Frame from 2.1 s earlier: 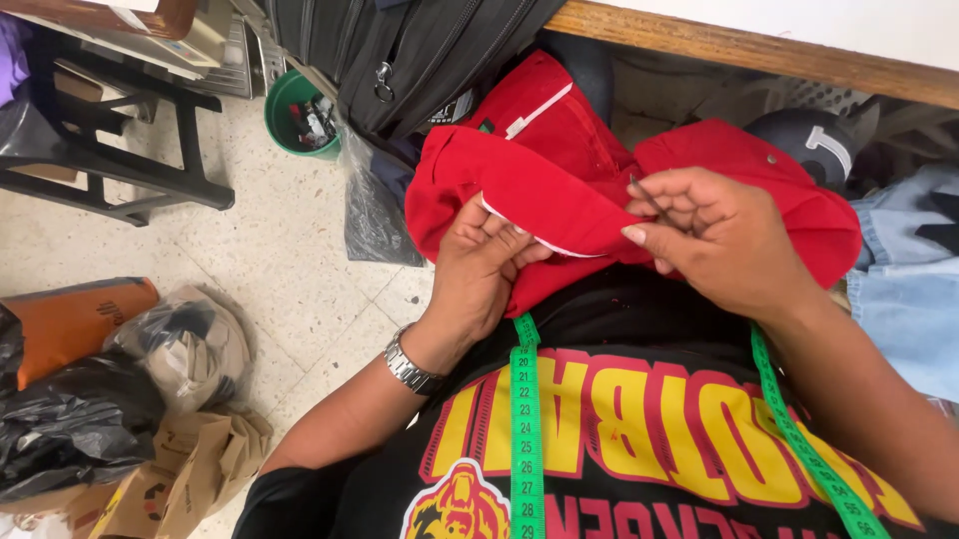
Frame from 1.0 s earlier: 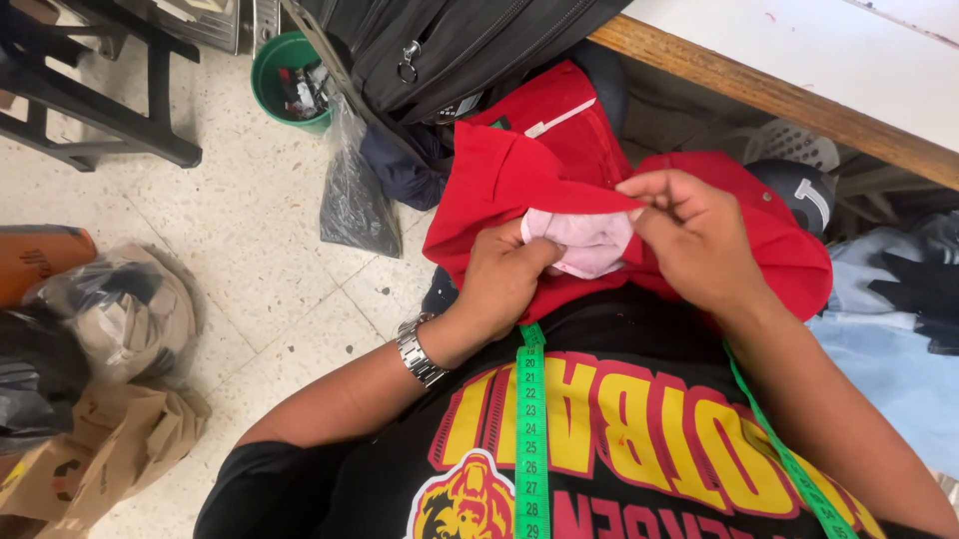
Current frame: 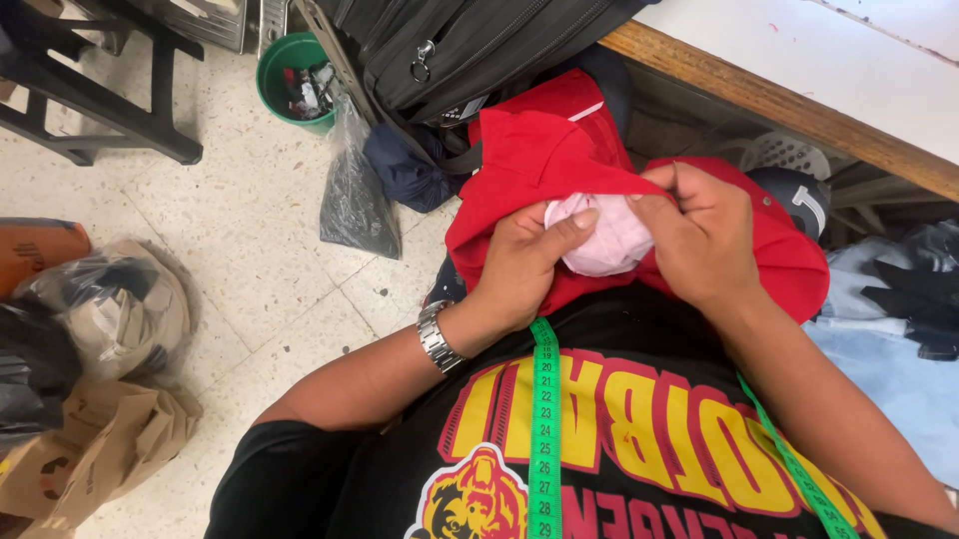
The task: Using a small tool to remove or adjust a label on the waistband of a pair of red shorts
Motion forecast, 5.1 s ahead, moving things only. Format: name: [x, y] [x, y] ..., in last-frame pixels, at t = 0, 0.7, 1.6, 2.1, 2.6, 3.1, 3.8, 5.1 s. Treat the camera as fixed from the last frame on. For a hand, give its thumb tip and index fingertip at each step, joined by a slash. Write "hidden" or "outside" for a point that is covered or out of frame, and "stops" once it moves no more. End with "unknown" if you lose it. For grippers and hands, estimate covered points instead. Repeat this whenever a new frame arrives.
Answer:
red shorts: [607, 180] [619, 194] [657, 207] [660, 212] [658, 216] [663, 216] stops
slim craft knife: [670, 192] hidden [683, 242] [683, 297] [673, 297] [684, 295] [677, 299] [682, 303]
left hand: [603, 212]/[603, 214] [618, 254]/[613, 265] [624, 284]/[631, 270] [626, 301]/[643, 277] [623, 308]/[638, 283] [623, 312]/[640, 291] [621, 296]/[639, 270] [605, 300]/[619, 273]
right hand: [632, 192]/[625, 192] [641, 210]/[632, 209] [649, 258]/[657, 238] [696, 308]/[692, 278] [677, 305]/[679, 281] [685, 311]/[671, 295] [688, 314]/[686, 290] [697, 312]/[697, 302]

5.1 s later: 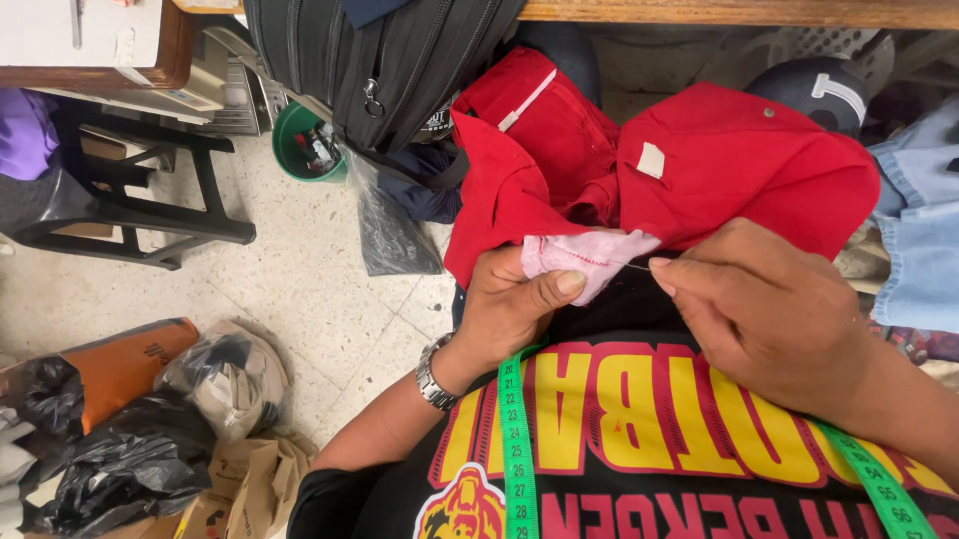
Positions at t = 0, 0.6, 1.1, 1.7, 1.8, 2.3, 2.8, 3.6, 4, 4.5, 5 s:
slim craft knife: [650, 269] [622, 285] [692, 277] [648, 265] [652, 259] [667, 254] [658, 237] [662, 252] [664, 235] [677, 239] [684, 237]
left hand: [580, 284]/[592, 251] [572, 232]/[576, 226] [563, 230]/[573, 209] [555, 203]/[535, 201] [553, 207]/[528, 221] [570, 220]/[567, 193] [572, 233]/[576, 211] [579, 237]/[580, 216] [575, 235]/[574, 217] [576, 234]/[571, 221] [574, 234]/[572, 212]
right hand: [670, 274]/[664, 264] [587, 227]/[612, 240] [596, 258]/[610, 221] [633, 217]/[648, 221] [609, 239]/[640, 214] [608, 234]/[605, 221] [597, 228]/[592, 223] [604, 236]/[592, 220] [627, 229]/[596, 228] stops

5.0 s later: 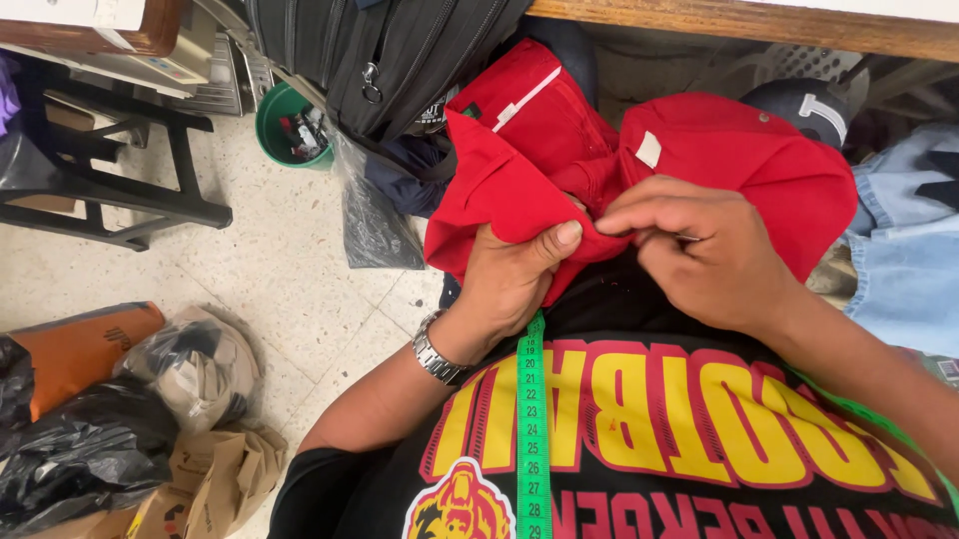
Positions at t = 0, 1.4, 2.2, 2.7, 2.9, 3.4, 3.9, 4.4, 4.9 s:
red shorts: [614, 174] [613, 176] [616, 173] [615, 173] [619, 170] [644, 169] [635, 172] [604, 183] [610, 184]
slim craft knife: [685, 240] [672, 260] [684, 272] [695, 249] [685, 243] [671, 261] [728, 243] [605, 258] [652, 251]
left hand: [574, 231]/[573, 209] [575, 229]/[570, 216] [570, 226]/[558, 231] [567, 227]/[554, 240] [565, 228]/[570, 213] [549, 268]/[539, 223] [576, 275]/[556, 279] [580, 284]/[584, 275] [601, 301]/[600, 300]
right hand: [625, 234]/[595, 224] [607, 227]/[603, 223] [618, 227]/[616, 217] [630, 219]/[621, 220] [647, 222]/[609, 214] [641, 235]/[615, 224] [692, 245]/[657, 191] [618, 266]/[608, 245] [643, 275]/[643, 273]

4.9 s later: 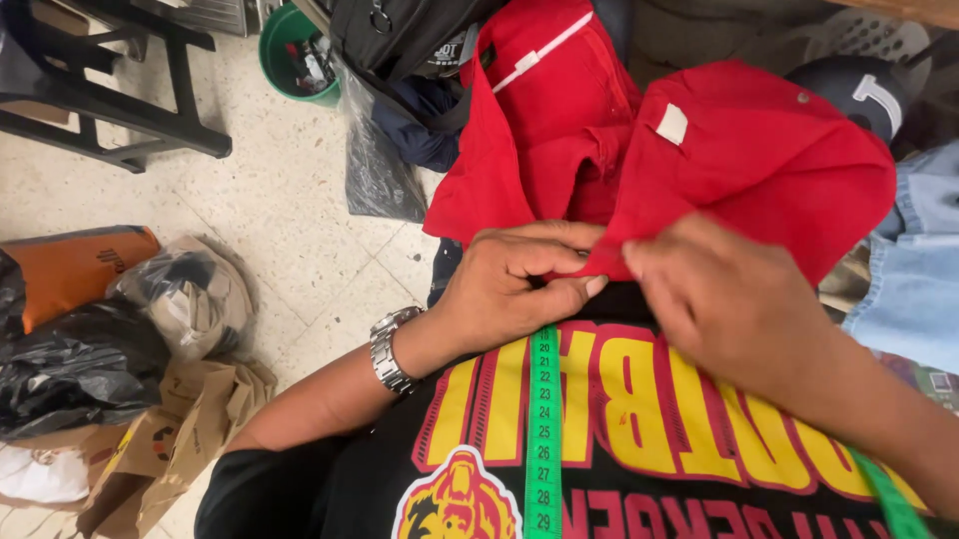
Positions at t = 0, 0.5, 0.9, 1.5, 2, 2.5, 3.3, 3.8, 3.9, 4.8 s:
red shorts: [626, 157] [641, 162] [637, 165] stops
slim craft knife: [661, 236] [718, 234] [722, 252] [715, 255] [708, 258] [712, 253] [709, 262] [707, 242] [686, 262] [701, 265]
left hand: [599, 283]/[598, 281] [614, 299]/[589, 303] [619, 279]/[625, 260] [617, 276]/[630, 257] [617, 280]/[633, 261] [622, 289]/[637, 274] [620, 284]/[637, 266] [624, 292]/[642, 273] stops
right hand: [647, 259]/[648, 258] [699, 246]/[709, 208] [696, 237]/[689, 239] [683, 246]/[665, 240] [683, 251]/[657, 244] [710, 243]/[672, 231] [716, 249]/[663, 247] [713, 234]/[700, 229] [696, 253]/[690, 244] [697, 258]/[664, 255]

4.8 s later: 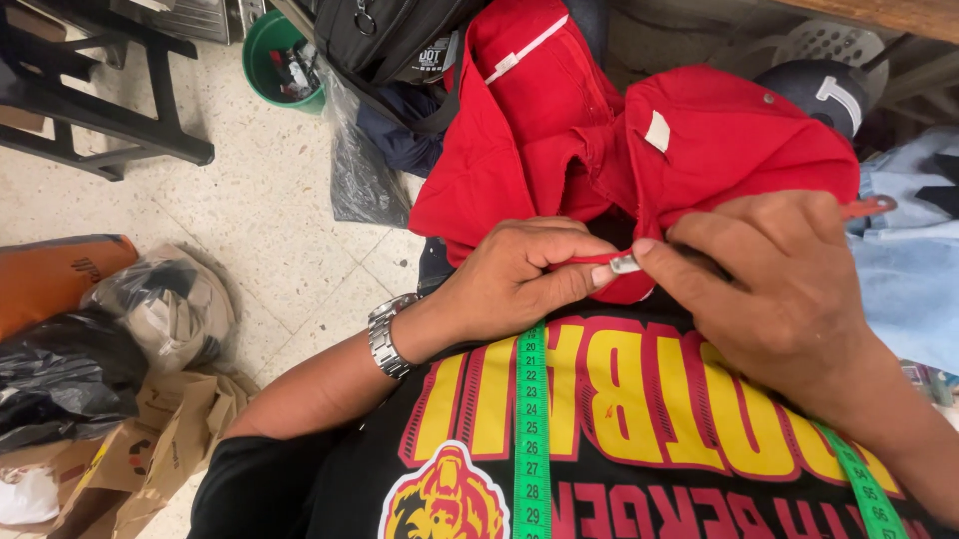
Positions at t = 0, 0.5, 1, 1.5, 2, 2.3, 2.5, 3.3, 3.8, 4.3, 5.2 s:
slim craft knife: [682, 250] [674, 243] [688, 242] [685, 238] [699, 247] [688, 250] [685, 249] [689, 247] [665, 257] [658, 261] [666, 270]
left hand: [609, 277]/[627, 264] [609, 280]/[625, 270] [609, 277]/[628, 268] [612, 279]/[626, 273] [614, 284]/[628, 280] [612, 284]/[626, 279] [613, 283]/[626, 280] [615, 281]/[630, 269] [617, 285]/[632, 275] [620, 286]/[632, 277] [618, 292]/[631, 286]
right hand: [678, 244]/[647, 242] [668, 214]/[644, 240] [670, 218]/[661, 241] [667, 207]/[656, 242] [685, 221]/[677, 245] [681, 226]/[666, 250] [686, 226]/[660, 249] [686, 252]/[693, 232] [651, 257]/[669, 244] [656, 245]/[669, 258] [673, 254]/[678, 268]

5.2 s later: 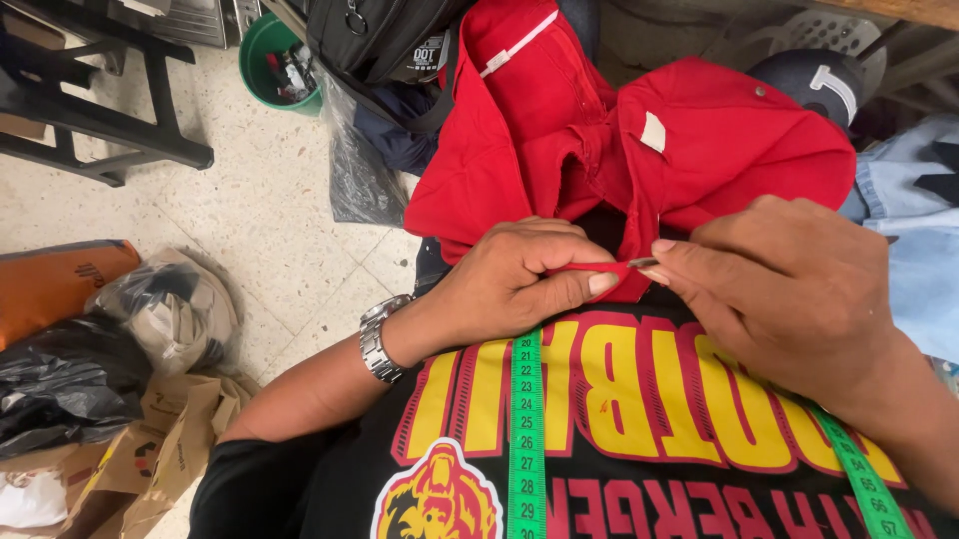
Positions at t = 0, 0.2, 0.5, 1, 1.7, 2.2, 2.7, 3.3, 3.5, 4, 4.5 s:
red shorts: [616, 159] [615, 158] [615, 159] [612, 159] [615, 159] [608, 160] [605, 161] [612, 158] [614, 153] [624, 140] [618, 139]
slim craft knife: [656, 262] [651, 262] [647, 264] [641, 261] [661, 286] [661, 324] [645, 321] [678, 315] [662, 287] [780, 127] outside
left hand: [608, 285]/[622, 279] [610, 288]/[624, 278] [606, 280]/[618, 278] [607, 280]/[617, 277] [602, 277]/[618, 269] [607, 284]/[615, 280] [602, 280]/[611, 281] [605, 285]/[620, 273] [600, 281]/[615, 270] [569, 190]/[574, 189] [558, 150]/[559, 146]
right hand: [663, 246]/[668, 260] [656, 240]/[660, 258] [653, 239]/[657, 261] [650, 243]/[651, 254] [661, 290]/[658, 274] [656, 257]/[635, 265] [638, 275]/[648, 277] [625, 273]/[632, 260] [653, 237]/[652, 241] [753, 140]/[749, 94] outside

